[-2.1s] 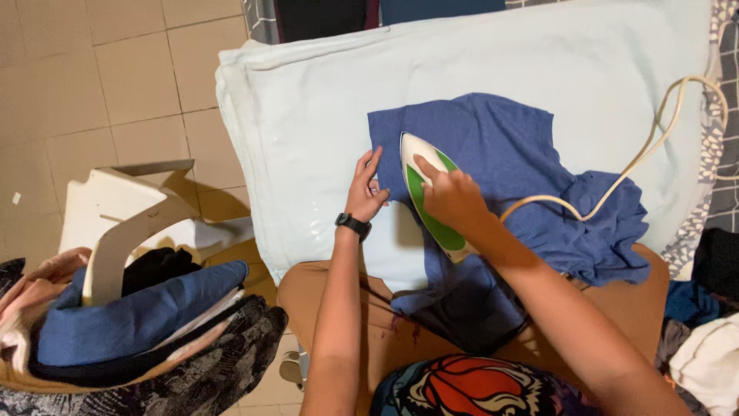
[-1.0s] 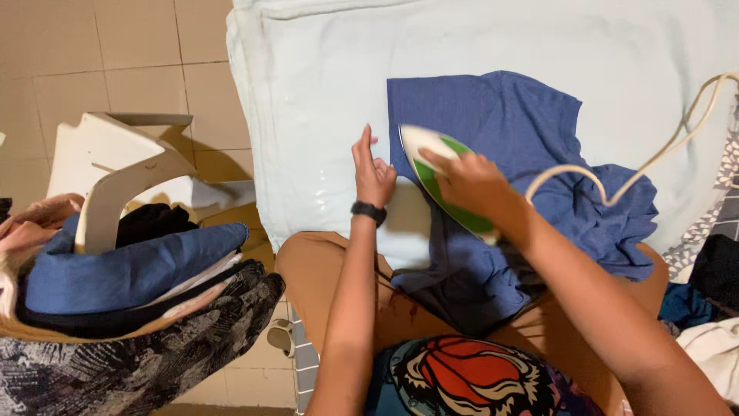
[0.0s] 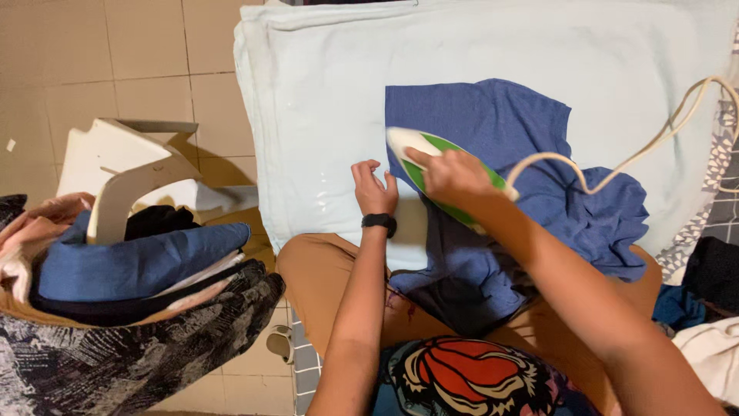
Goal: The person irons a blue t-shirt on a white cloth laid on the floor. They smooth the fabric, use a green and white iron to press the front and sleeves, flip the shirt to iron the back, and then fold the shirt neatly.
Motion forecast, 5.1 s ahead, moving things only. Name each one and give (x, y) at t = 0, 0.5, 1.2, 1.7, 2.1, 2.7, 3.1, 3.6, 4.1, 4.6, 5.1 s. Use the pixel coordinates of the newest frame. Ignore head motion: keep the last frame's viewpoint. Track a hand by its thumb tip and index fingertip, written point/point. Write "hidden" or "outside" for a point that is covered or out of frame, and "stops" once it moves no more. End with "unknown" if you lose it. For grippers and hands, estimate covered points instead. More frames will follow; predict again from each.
blue t-shirt: (514, 185) (514, 185) (564, 225) (651, 253) (612, 296) (636, 265) (632, 242) (675, 266) (609, 383) outside outside
green and white iron: (445, 176) (441, 141) outside outside outside (696, 106) (644, 118) (680, 141) stops
left hand: (386, 170)/(376, 162) (395, 168)/(387, 167) (491, 171)/(456, 151) (542, 216)/(540, 182) (487, 191)/(513, 153) (556, 161)/(570, 146) (552, 166)/(552, 148) (570, 178)/(565, 169) (501, 253)/(508, 229) (349, 308)/(347, 291) (248, 205)/(250, 222)
right hand: (428, 163)/(407, 144) (428, 129)/(420, 93) (685, 124)/(716, 111) (572, 159)/(631, 154) (556, 190)/(555, 181) (599, 141)/(626, 134) (577, 148)/(598, 136) (584, 189)/(632, 175) (555, 269)/(523, 256) (721, 335)/outside (670, 197)/(726, 147)

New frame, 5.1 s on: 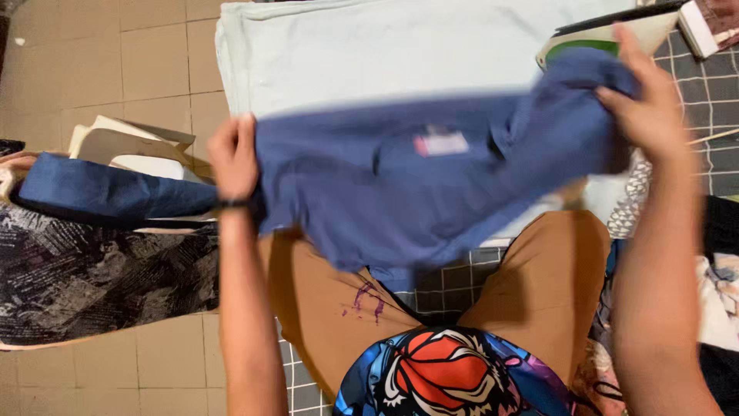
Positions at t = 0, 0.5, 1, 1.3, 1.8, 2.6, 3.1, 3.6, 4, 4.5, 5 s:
blue t-shirt: (427, 179) (412, 180) (433, 204) (426, 196) (427, 191) (417, 153) (427, 149) (431, 161) (431, 166) (435, 162) (430, 167)
left hand: (247, 115)/(250, 138) (371, 210)/(357, 217) (365, 213)/(352, 191) (371, 155)/(372, 150) (360, 138)/(362, 136) (339, 81)/(336, 78) (310, 116)/(299, 117) (348, 187)/(316, 199) (336, 207)/(323, 210) (390, 161)/(396, 151) (369, 81)/(367, 74)
right hand: (599, 98)/(620, 34) (479, 203)/(502, 205) (517, 206)/(523, 202) (491, 133)/(472, 120) (508, 115)/(508, 108) (460, 99)/(467, 70) (530, 147)/(568, 129) (559, 178)/(587, 171) (539, 188)/(548, 185) (496, 149)/(489, 136) (481, 83)/(492, 77)

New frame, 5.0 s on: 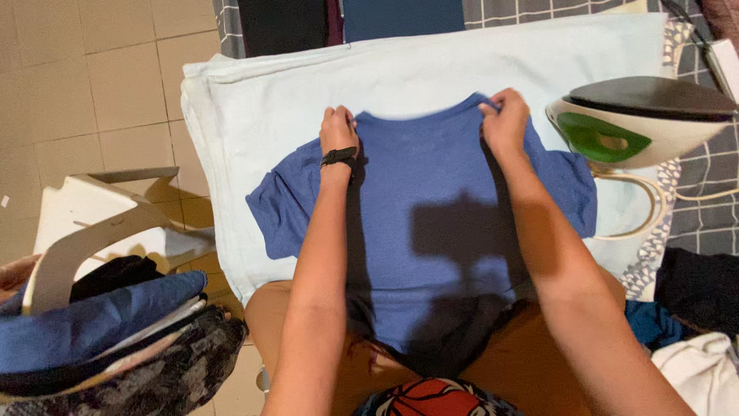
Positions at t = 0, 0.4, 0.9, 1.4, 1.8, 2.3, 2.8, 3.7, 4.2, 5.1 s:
green and white iron: (633, 122) (633, 122) (633, 122) (633, 122) (633, 122) (633, 122) (633, 122) (513, 208) (503, 169) (494, 203)
left hand: (349, 115)/(345, 108) (407, 191)/(398, 161) (288, 182)/(267, 171) (249, 191)/(243, 193) (291, 176)/(278, 167) (336, 116)/(332, 114) (454, 192)/(453, 160) (453, 227)/(441, 193) (465, 241)/(459, 202) (439, 186)/(429, 152)
right hand: (481, 108)/(494, 100) (408, 196)/(412, 161) (536, 158)/(543, 134) (571, 175)/(573, 176) (559, 180)/(560, 176) (500, 97)/(501, 95) (481, 186)/(492, 162) (512, 203)/(532, 162) (500, 152)/(511, 125) (488, 190)/(495, 162)

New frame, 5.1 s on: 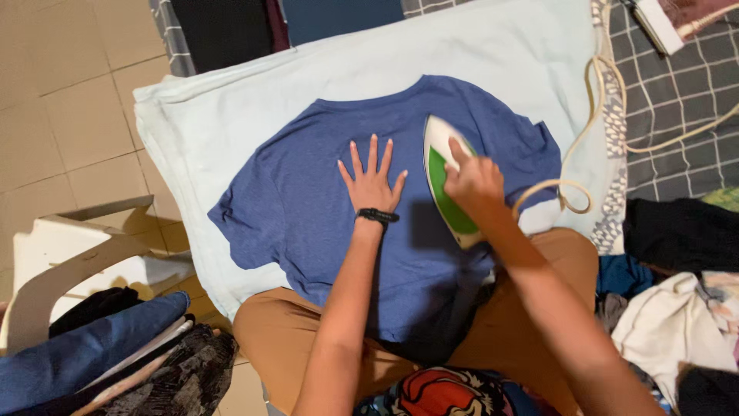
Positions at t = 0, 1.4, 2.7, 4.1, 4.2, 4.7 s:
green and white iron: (455, 179) (369, 159) (326, 187) (299, 178) (310, 188) (302, 182)
left hand: (404, 171)/(389, 140) (345, 184)/(315, 156) (285, 190)/(266, 165) (253, 185)/(252, 165) (253, 184)/(252, 165) (272, 182)/(253, 163)
right hand: (448, 168)/(451, 140) (352, 148)/(347, 121) (307, 181)/(298, 159) (281, 169)/(275, 142) (293, 183)/(285, 159) (282, 176)/(273, 152)

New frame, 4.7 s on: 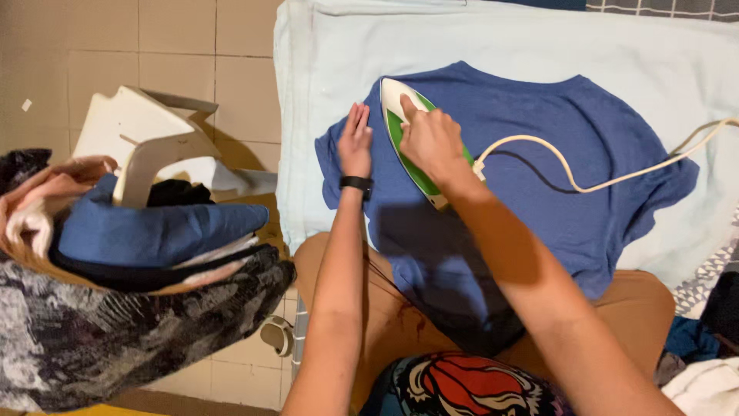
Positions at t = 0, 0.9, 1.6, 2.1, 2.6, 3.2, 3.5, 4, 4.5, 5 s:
blue t-shirt: (506, 194) (495, 196) (494, 204) (503, 202) (505, 207) (502, 198) (498, 201) (496, 194) stops
green and white iron: (423, 140) (493, 187) (496, 200) (483, 197) (450, 185) (430, 174) (417, 163) (451, 186) (406, 135) (391, 130)
left hand: (371, 128)/(356, 103) (334, 160)/(328, 162) (334, 179)/(327, 175) (331, 183)/(327, 177) (308, 183)/(295, 186) (311, 160)/(295, 141) (326, 140)/(307, 123) (372, 101)/(360, 95) (357, 101)/(346, 94) (330, 155)/(310, 151)
right hand: (405, 126)/(403, 98) (475, 196)/(455, 171) (473, 213)/(452, 192) (454, 211)/(434, 189) (430, 181)/(413, 155) (407, 171)/(395, 144) (397, 162)/(386, 136) (430, 191)/(417, 166) (387, 125)/(382, 98) (368, 120)/(358, 93)

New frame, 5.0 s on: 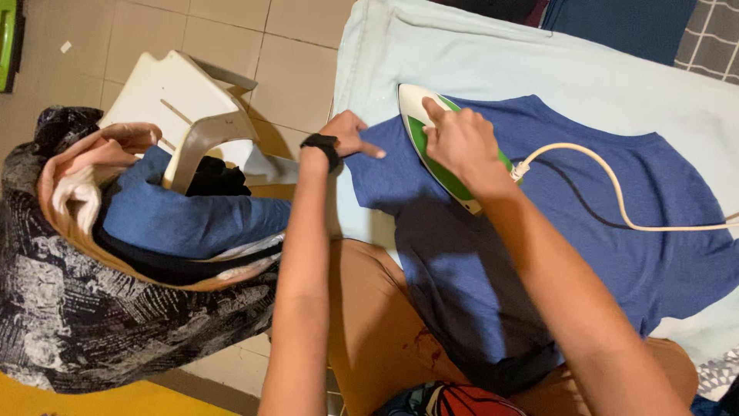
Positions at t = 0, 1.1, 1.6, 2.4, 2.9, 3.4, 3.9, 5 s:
blue t-shirt: (537, 231) (539, 225) (533, 221) (533, 221) (533, 221) (533, 221) (530, 226) (553, 253)
green and white iron: (450, 146) (437, 151) (416, 152) (439, 178) (459, 186) (616, 247) outside outside
left hand: (375, 156)/(356, 148) (376, 193)/(353, 147) (379, 203)/(334, 151) (370, 205)/(309, 169) (369, 207)/(316, 168) (466, 209)/(469, 182) (642, 229)/(680, 191) (562, 212)/(581, 205)
right hand: (430, 131)/(427, 102) (415, 145)/(398, 119) (389, 152)/(375, 130) (418, 198)/(391, 181) (437, 178)/(424, 149) (626, 243)/(652, 230) outside (619, 232)/(637, 214)

